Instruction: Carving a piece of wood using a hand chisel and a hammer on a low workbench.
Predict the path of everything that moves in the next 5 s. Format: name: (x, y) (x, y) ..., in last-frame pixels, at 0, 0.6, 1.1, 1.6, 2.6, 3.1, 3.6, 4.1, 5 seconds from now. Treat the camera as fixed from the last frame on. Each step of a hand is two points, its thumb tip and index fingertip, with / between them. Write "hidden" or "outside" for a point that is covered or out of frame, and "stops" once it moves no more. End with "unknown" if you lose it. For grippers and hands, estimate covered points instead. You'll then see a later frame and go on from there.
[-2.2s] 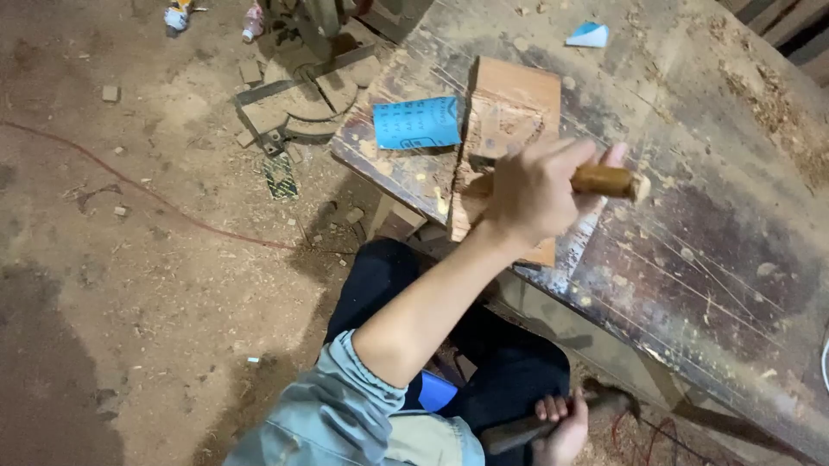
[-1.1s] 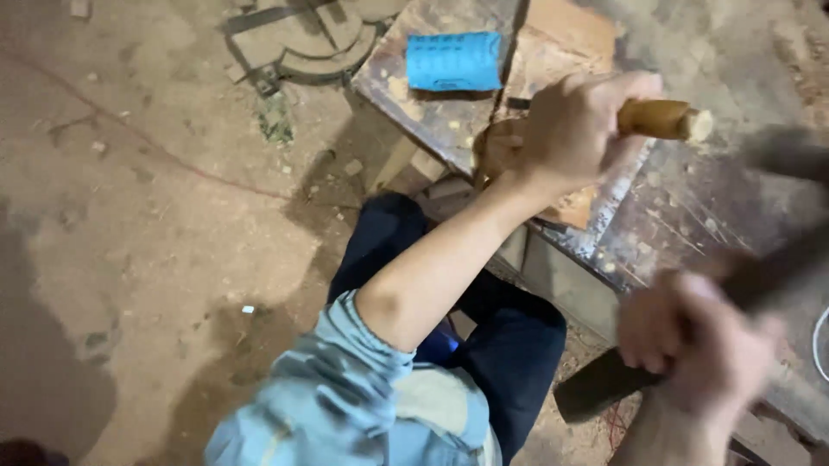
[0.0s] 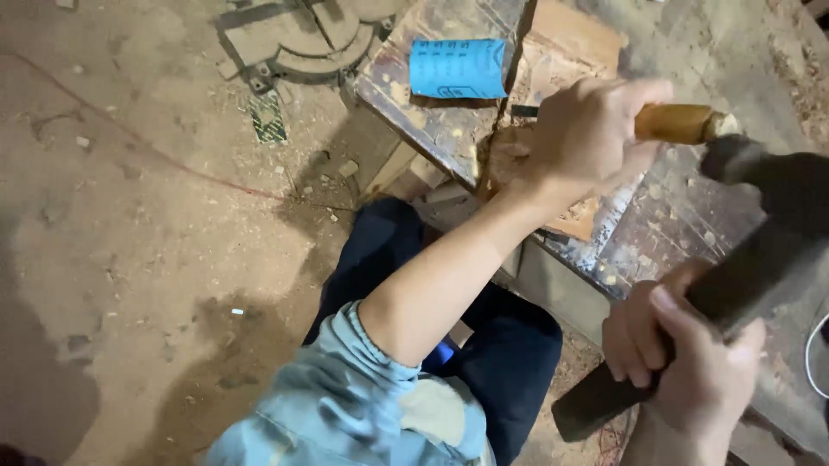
wooden-handled chisel: (640, 120) (640, 116) (640, 120) (643, 123) (644, 145) stops
claw hammer: (719, 298) (741, 316) (728, 295) (726, 307) (723, 341) (720, 331) (703, 371) (729, 361) (701, 362)
left hand: (663, 124)/(673, 104) (659, 129)/(670, 101) (653, 129)/(657, 123) (659, 133)/(663, 122) (637, 144)/(641, 148) (649, 147)/(640, 148) (650, 144)/(647, 143) (636, 132)/(638, 143) (664, 146)/(654, 141)
right hand: (676, 304)/(677, 312) (697, 298)/(693, 305) (681, 293)/(677, 297) (703, 303)/(698, 287) (793, 313)/(723, 308) (794, 325)/(689, 318) (783, 376)/(725, 357) (805, 364)/(735, 339) (792, 349)/(725, 338)

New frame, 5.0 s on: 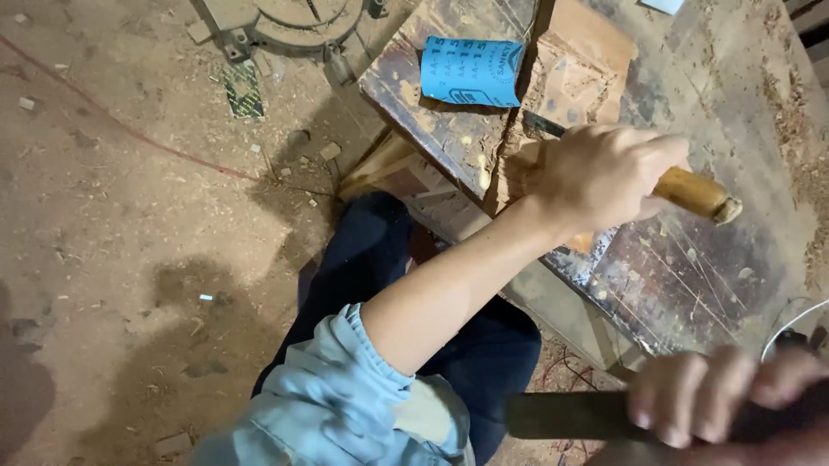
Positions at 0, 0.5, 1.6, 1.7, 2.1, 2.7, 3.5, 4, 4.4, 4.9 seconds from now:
wooden-handled chisel: (650, 176) (647, 173) (649, 175) (649, 174) (651, 174) (651, 173) (640, 169) (661, 165) (663, 189) (660, 175)
claw hammer: (725, 417) (752, 370) (733, 371) (733, 384) (730, 408) (728, 400) (763, 296) (771, 332) (781, 374) (797, 363)
left hand: (675, 177)/(667, 172) (665, 177)/(666, 164) (671, 176)/(662, 166) (672, 177)/(665, 164) (665, 174)/(660, 166) (674, 156)/(655, 171) (641, 173)/(634, 171) (649, 175)/(653, 183) (694, 185)/(677, 187) (708, 162)/(676, 173)
right hand: (820, 414)/(750, 394) (713, 352)/(708, 357) (719, 345)/(708, 363) (726, 350)/(714, 365) (755, 373)/(729, 414) (754, 350)/(739, 379) (699, 297)/(684, 315) unknown

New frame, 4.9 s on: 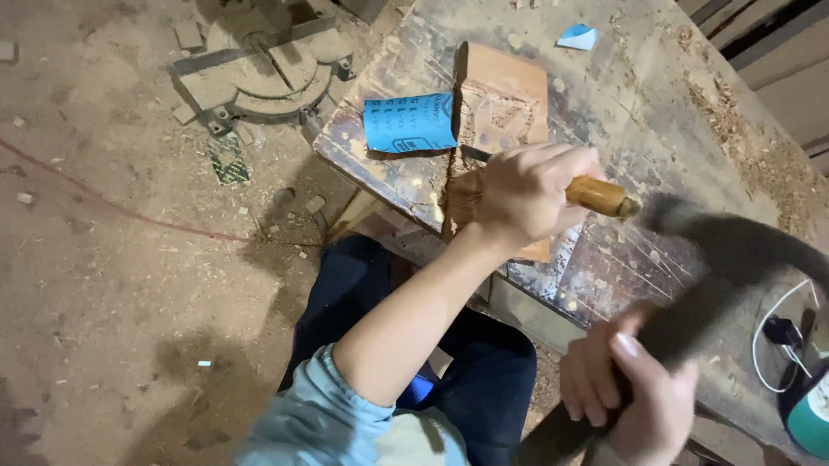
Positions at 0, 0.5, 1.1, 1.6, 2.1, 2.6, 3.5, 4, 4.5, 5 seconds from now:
claw hammer: (674, 334) (656, 346) (657, 344) (669, 342) (670, 352) (641, 333) (649, 341) (646, 328) (660, 341) (664, 330)
left hand: (604, 172)/(584, 184) (602, 176)/(588, 180) (590, 178)/(581, 175) (588, 180)/(575, 176) (598, 189)/(584, 184) (579, 174)/(576, 179) (591, 182)/(580, 183) (591, 183)/(583, 191) (586, 188)/(578, 196) (600, 176)/(594, 184)
right hand: (625, 346)/(616, 352) (611, 340)/(606, 345) (620, 345)/(616, 351) (623, 327)/(619, 337) (630, 332)/(628, 348) (609, 333)/(610, 346) (605, 330)/(601, 337) (601, 318)/(596, 328) (605, 327)/(601, 339) (608, 321)/(601, 325)

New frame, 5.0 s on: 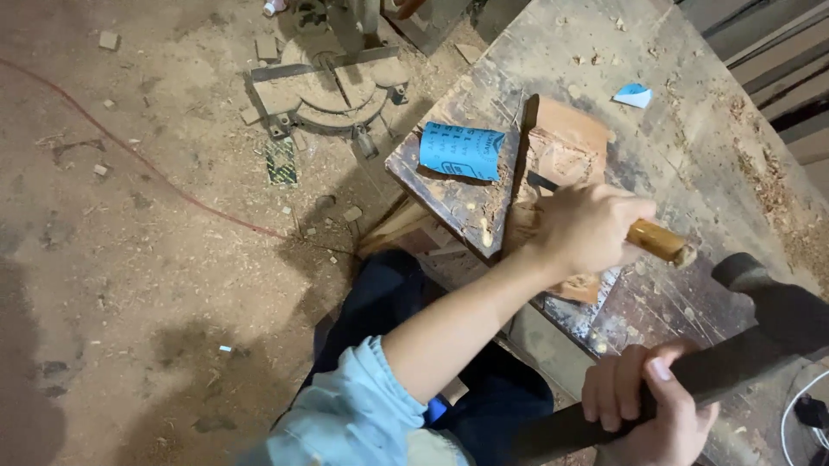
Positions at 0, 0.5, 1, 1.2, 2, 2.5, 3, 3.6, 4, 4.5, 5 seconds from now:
claw hammer: (706, 375) (702, 377) (684, 383) (682, 395) (671, 381) (669, 372) (672, 364) (675, 367) (680, 389) (678, 369) (683, 364)
left hand: (646, 228)/(641, 235) (639, 237)/(621, 245) (637, 238)/(627, 240) (646, 234)/(631, 238) (618, 230)/(621, 243) (627, 229)/(644, 235) (619, 235)/(628, 240) (619, 233)/(629, 237) (614, 233)/(632, 235) (618, 227)/(633, 226) (627, 228)/(637, 229)
right hand: (651, 361)/(644, 362) (657, 366)/(651, 373) (629, 375)/(631, 376) (623, 373)/(621, 379) (628, 367)/(625, 376) (622, 360)/(614, 380) (627, 358)/(624, 369) (630, 358)/(625, 373) (641, 368)/(636, 383) (638, 357)/(634, 367) (654, 353)/(648, 351)

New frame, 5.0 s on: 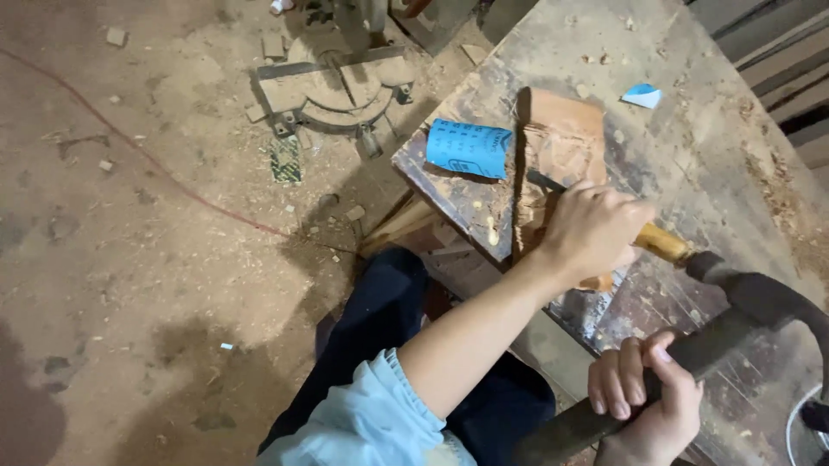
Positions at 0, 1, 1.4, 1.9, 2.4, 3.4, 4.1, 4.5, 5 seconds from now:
wooden-handled chisel: (627, 228) (618, 216) (614, 218) (615, 214) (637, 230) (626, 244) (620, 238) (613, 234) (614, 231)
claw hammer: (689, 360) (727, 386) (687, 362) (704, 368) (729, 399) outside outside (688, 388) (679, 388)
left hand: (631, 225)/(641, 227) (621, 214)/(630, 223) (605, 205)/(621, 224) (608, 207)/(616, 225) (644, 250)/(650, 242) (639, 249)/(628, 256) (631, 236)/(623, 250) (618, 234)/(616, 246) (624, 230)/(618, 250)
right hand: (660, 350)/(654, 348) (703, 362)/(701, 367) (677, 350)/(673, 343) (685, 354)/(678, 355) unknown

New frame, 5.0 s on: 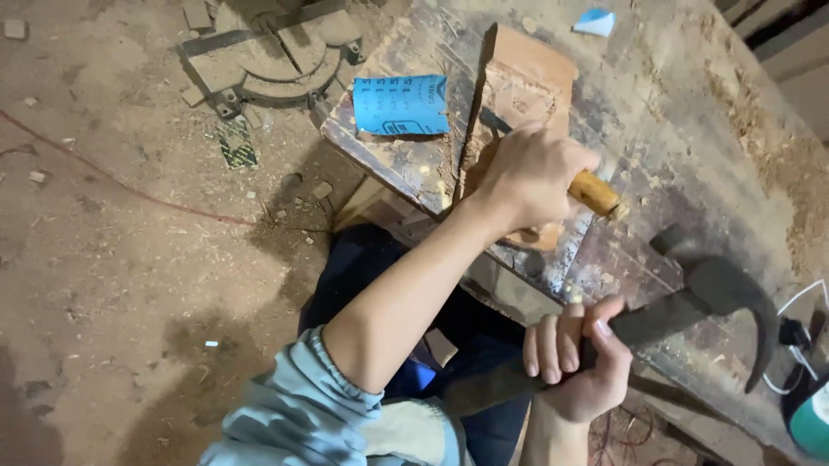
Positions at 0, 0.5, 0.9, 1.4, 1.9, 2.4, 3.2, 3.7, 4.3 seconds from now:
wooden-handled chisel: (565, 176) (565, 175) (563, 170) (558, 169) (563, 170) (553, 158) (567, 168) (566, 166) (563, 162)
claw hammer: (628, 333) (613, 322) (672, 381) (626, 323) (601, 313) (597, 304) (630, 319) (620, 313) (627, 320)
left hand: (575, 173)/(569, 195) (562, 164)/(567, 191) (571, 167)/(563, 187) (553, 164)/(556, 188) (551, 163)/(559, 189) (549, 162)/(554, 181) (551, 158)/(566, 179) stops
right hand: (593, 315)/(585, 334) (599, 319)/(593, 327) (678, 357)/(678, 353) (600, 322)/(597, 338) (571, 305)/(570, 318) (573, 294)/(569, 309) (611, 309)/(608, 319) (607, 308)/(604, 325) (612, 304)/(604, 334)

